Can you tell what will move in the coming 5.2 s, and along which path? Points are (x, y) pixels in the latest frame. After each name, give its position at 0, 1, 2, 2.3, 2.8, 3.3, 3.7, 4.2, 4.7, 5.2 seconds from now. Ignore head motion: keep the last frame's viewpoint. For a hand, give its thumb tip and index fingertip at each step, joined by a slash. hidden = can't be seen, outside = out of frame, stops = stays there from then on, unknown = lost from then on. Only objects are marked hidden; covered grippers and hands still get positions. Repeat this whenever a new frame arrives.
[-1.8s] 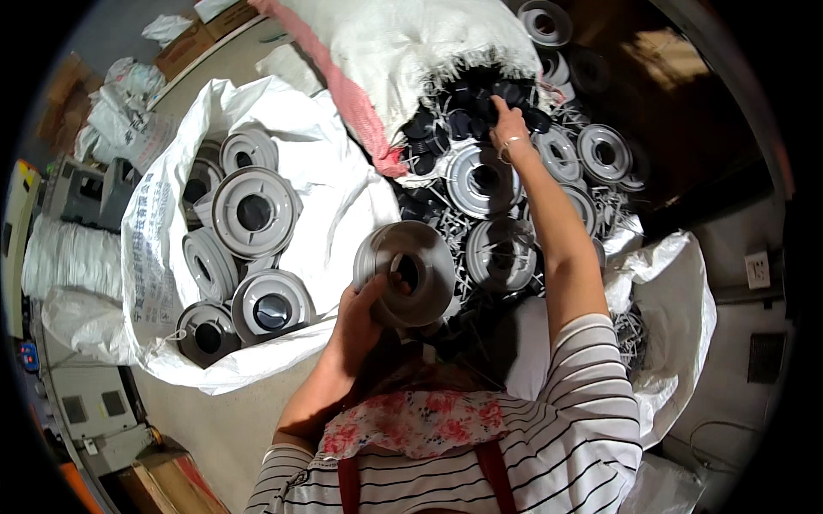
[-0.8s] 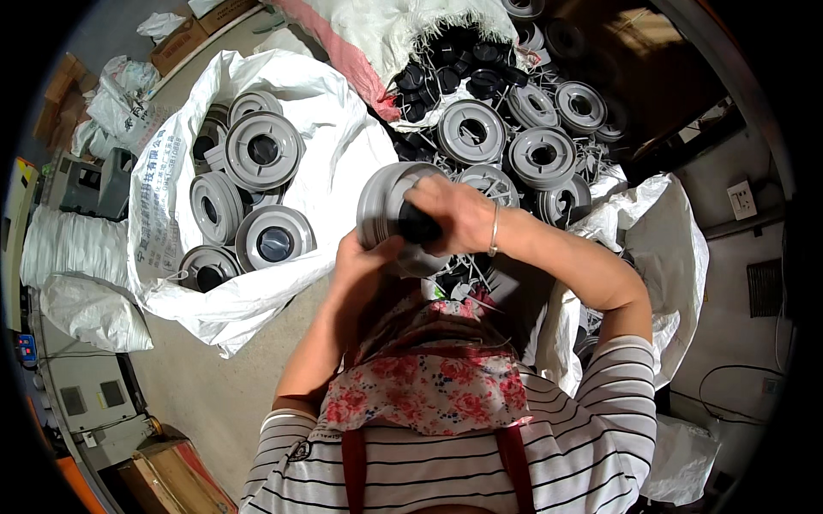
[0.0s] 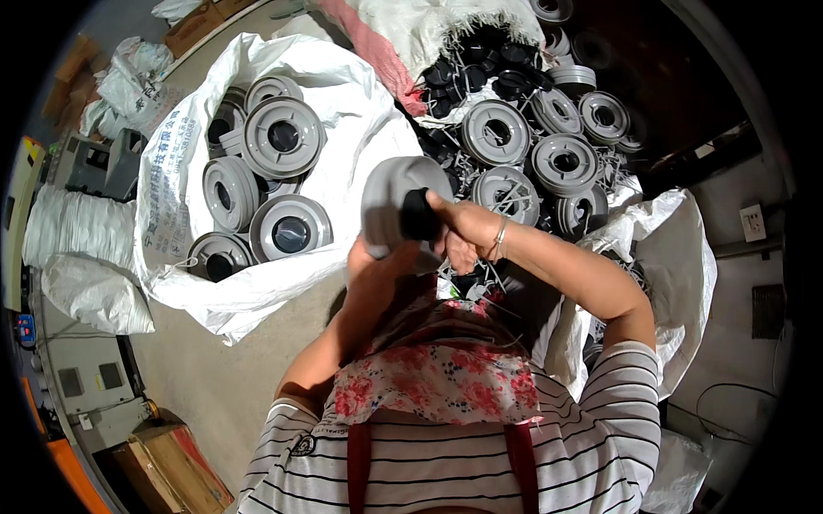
gray round plastic lid: (406, 213) (293, 220) stops
gray round plastic lid: (496, 132) (430, 188) (409, 198) (433, 243) (423, 241) (233, 113) (261, 111) stops
gray round plastic lid: (505, 199) (505, 199) (505, 199) (505, 199) (505, 199) (501, 202) (474, 187) (430, 172) (440, 187) (444, 222)
black plastic cap: (418, 215) hidden (291, 221) stops
black plastic cap: hidden hidden (427, 206) (437, 247) (428, 241) (231, 109) hidden hidden hidden hidden
black plastic cap: hidden hidden hidden hidden hidden hidden hidden (504, 92) (451, 188) (454, 226)
left hand: (414, 246)/(407, 222) (380, 196)/(403, 179) (405, 224)/(411, 220) (411, 235)/(422, 228) (409, 239)/(418, 231) (285, 145)/(228, 116) (456, 201)/(443, 175) (447, 195)/(438, 173) (435, 195)/(438, 188) (420, 220)/(432, 222)
right hand: (420, 222)/(438, 240) (461, 135)/(446, 150) (432, 228)/(418, 178) (454, 259)/(428, 249) (449, 261)/(419, 246) (504, 186)/(502, 171) (507, 173)/(502, 154) (490, 100)/(503, 96) (463, 205)/(459, 156) (470, 251)/(442, 210)

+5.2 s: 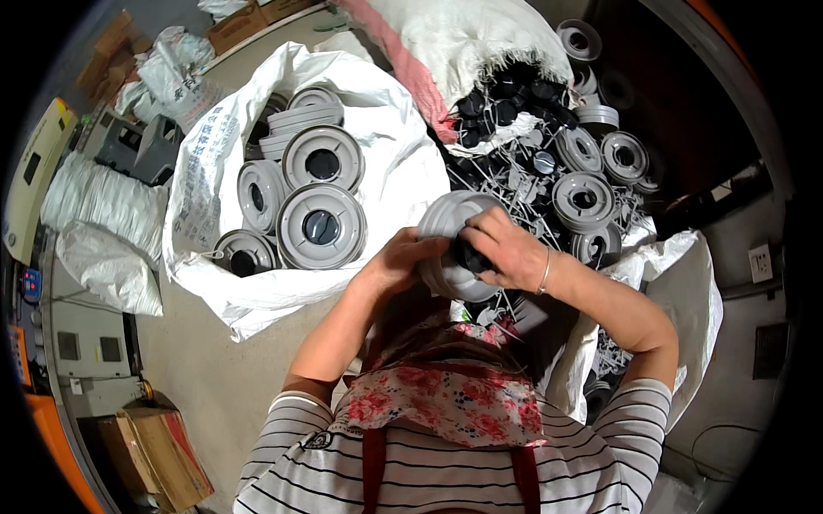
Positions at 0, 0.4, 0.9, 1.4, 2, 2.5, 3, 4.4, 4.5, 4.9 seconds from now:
gray round plastic lid: (463, 245) (448, 222) (402, 198) (214, 160) stops
gray round plastic lid: (579, 150) (579, 150) (579, 150) (562, 151) (479, 195) (472, 195) (457, 227) (219, 201) stops
gray round plastic lid: (583, 200) (583, 200) (583, 200) (583, 200) (583, 200) (583, 200) (583, 200) (495, 257) (468, 248) (442, 219)
black plastic cap: (472, 251) (459, 225) (417, 215) (211, 161) stops
black plastic cap: hidden hidden hidden hidden (557, 120) (517, 173) (464, 232) (218, 201) stops
left hand: (442, 239)/(452, 243) (445, 249)/(447, 246) (423, 238)/(398, 200) (460, 220)/(464, 179) (483, 225)/(472, 190) (471, 205)/(475, 197) (450, 238)/(455, 243) (476, 283)/(489, 250) (469, 271)/(471, 246) (458, 234)/(455, 222)
right hand: (484, 273)/(463, 232) (457, 234)/(467, 219) (465, 201)/(454, 222) (548, 181)/(556, 174) (548, 125)/(569, 119) (518, 185)/(531, 151) (470, 253)/(466, 206) (507, 214)/(524, 209) (502, 209)/(514, 185) (503, 215)/(512, 176)

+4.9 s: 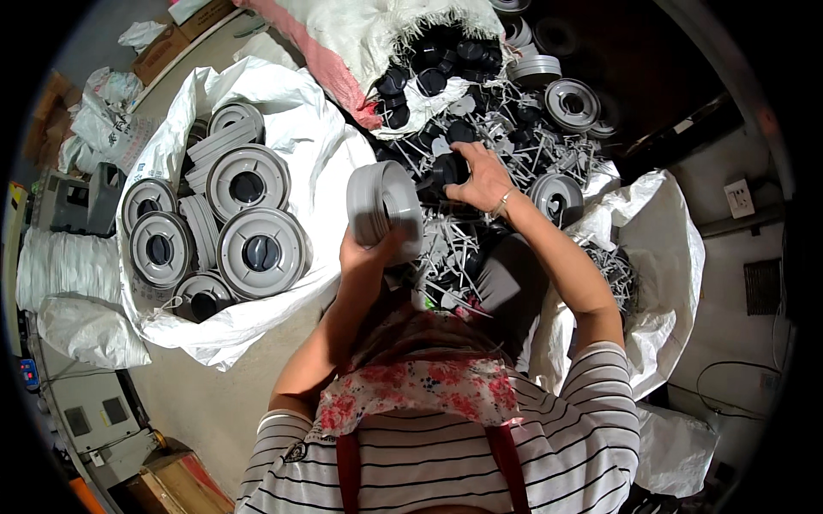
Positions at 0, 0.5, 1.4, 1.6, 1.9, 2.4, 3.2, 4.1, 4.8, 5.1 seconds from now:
gray round plastic lid: (385, 212) (408, 241) (210, 147) (195, 159) stops
gray round plastic lid: (556, 200) (556, 200) (565, 201) (546, 199) (412, 224) (400, 202) (408, 245) (177, 202) (183, 244) (183, 244)
gray round plastic lid: (571, 104) (571, 104) (571, 104) (571, 104) (571, 104) (571, 104) (571, 104) (575, 104) (543, 120) (485, 172)
gray round plastic lid: hidden hidden hidden hidden (604, 115) (604, 115) (604, 115) (604, 115) (594, 124) (494, 209)
black plastic cap: (450, 170) (416, 245) (219, 170) (187, 159) stops
black plastic cap: hidden hidden hidden hidden hidden (422, 182) (422, 245) hidden hidden hidden
left hand: (398, 231)/(395, 216) (386, 248)/(400, 252) (263, 183)/(185, 158) (363, 204)/(350, 174) (403, 217)/(418, 217) (391, 209)/(403, 202) (393, 250)/(404, 243) (190, 214)/(164, 204) (454, 199)/(478, 164) (476, 217)/(495, 194)
right hand: (449, 195)/(453, 151) (436, 268)/(400, 235) (508, 193)/(544, 169) (521, 204)/(547, 175) (441, 207)/(444, 192) (429, 197)/(417, 154) (423, 263)/(409, 235) (559, 126)/(578, 128) (564, 126)/(569, 137) (552, 126)/(559, 118)

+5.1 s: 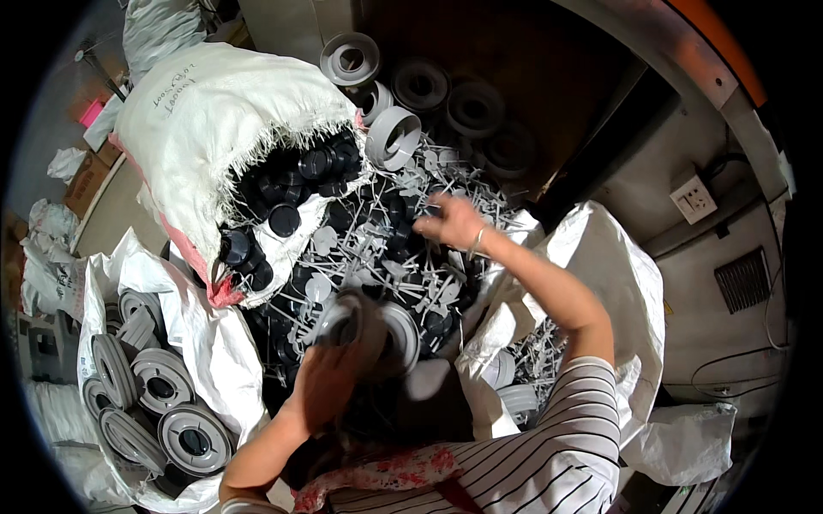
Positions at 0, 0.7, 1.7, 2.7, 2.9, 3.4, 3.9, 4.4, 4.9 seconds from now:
gray round plastic lid: (347, 330) (315, 347) (255, 357) (230, 384) (243, 395) (229, 398) (247, 448) (260, 472) (207, 455)
gray round plastic lid: (476, 109) (476, 145) (357, 391) stops
gray round plastic lid: hidden hidden hidden (414, 257) (374, 331) stops
black plastic cap: hidden hidden hidden hidden (319, 180) (280, 318) (260, 442) (272, 469) (186, 430)
left hand: (354, 379)/(367, 349) (340, 393)/(317, 350) (277, 397)/(252, 375) (258, 417)/(240, 399) (274, 438)/(247, 408) (237, 422)/(237, 398) (241, 463)/(252, 452) (241, 473)/(254, 463) (242, 501)/(221, 475)
right hand: (424, 227)/(435, 206) (481, 182)/(486, 162) (426, 145)/(440, 141) (372, 261)/(382, 252) (325, 192)/(335, 172) (275, 305)/(279, 295) (281, 453)/(249, 436) (301, 468)/(249, 470) (211, 452)/(230, 446)

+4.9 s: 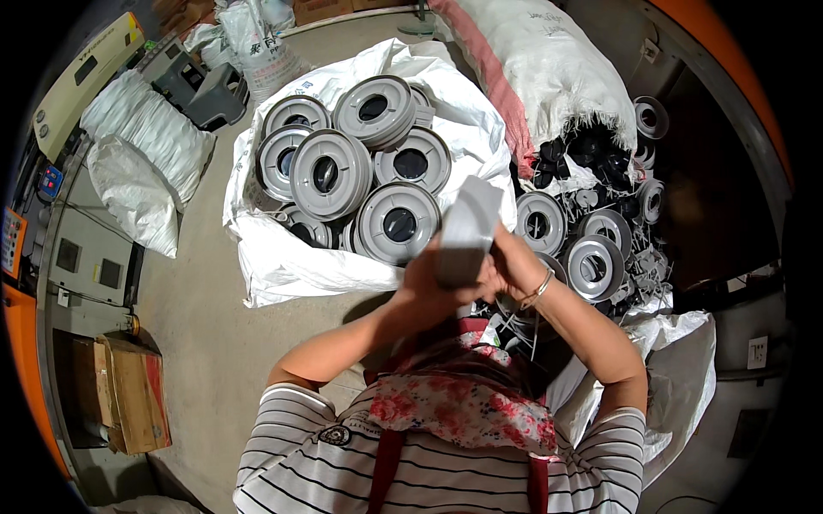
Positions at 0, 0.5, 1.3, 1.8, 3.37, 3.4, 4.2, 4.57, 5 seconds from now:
gray round plastic lid: (468, 233) (401, 128) hidden hidden hidden hidden hidden hidden hidden
gray round plastic lid: (530, 304) (530, 304) (530, 304) (530, 304) (545, 250) (546, 252) (553, 301) (556, 307) (547, 285)
black plastic cap: (451, 204) (402, 129) hidden hidden hidden hidden hidden hidden hidden
black plastic cap: hidden hidden hidden hidden (610, 310) (615, 309) (546, 303) (548, 309) (554, 298)
white woven sack with blue print: (366, 173) (367, 169) (294, 148) (328, 161) (348, 156) stops
left hand: (485, 288)/(480, 255) (392, 178)/(398, 142) (119, 124)/(115, 137) (150, 116)/(140, 120) (538, 266)/(527, 241) (537, 267)/(528, 247) (541, 297)/(543, 290) (547, 305)/(549, 300) (547, 325)/(547, 298)
right hand: (481, 234)/(475, 248) (471, 159)/(480, 184) (404, 23)/(405, 40) (480, 115)/(483, 131) (600, 305)/(605, 305) (600, 302)/(605, 301) (550, 319)/(548, 291) (550, 324)/(544, 295) (563, 302)/(556, 291)

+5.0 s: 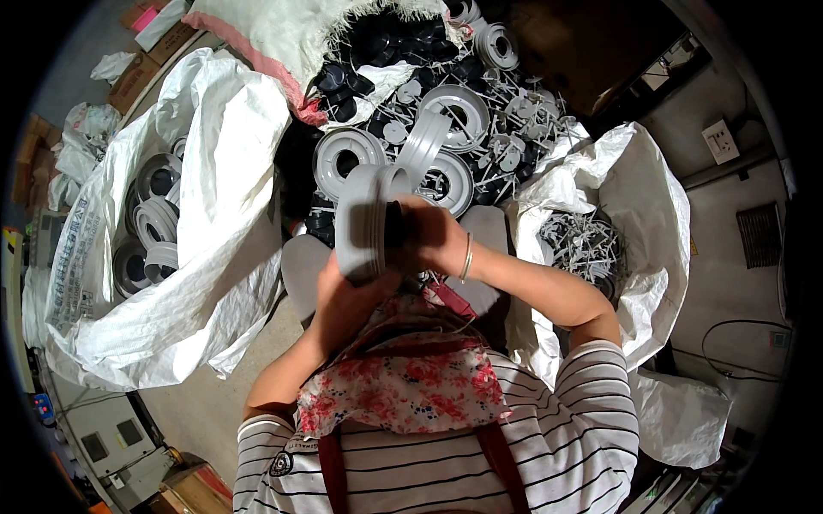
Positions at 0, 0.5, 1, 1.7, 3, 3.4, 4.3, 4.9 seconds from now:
gray round plastic lid: (365, 224) (130, 189) hidden hidden hidden hidden hidden hidden
gray round plastic lid: (348, 163) (348, 163) (335, 180) (367, 229) (134, 228) stops
gray round plastic lid: (422, 148) (422, 148) (422, 148) (422, 148) (385, 167) (335, 208) (345, 232) (334, 234)
black plastic cap: (395, 225) (129, 189) hidden hidden hidden hidden hidden hidden
black plastic cap: hidden hidden (501, 133) (383, 230) (134, 227) stops
black plastic cap: hidden hidden hidden hidden hidden (360, 81) (355, 235) (355, 225)
left hand: (382, 268)/(369, 238) (340, 196)/(318, 153) (361, 206)/(344, 191) (345, 247)/(359, 232) (302, 245)/(250, 169) (342, 245)/(337, 217) (320, 241)/(338, 229) (331, 260)/(336, 240)
right hand: (391, 231)/(385, 220) (518, 157)/(526, 153) (509, 151)/(513, 138) (391, 258)/(363, 204) (400, 191)/(391, 165) (359, 90)/(370, 81) (363, 253)/(338, 209) (351, 254)/(350, 218)

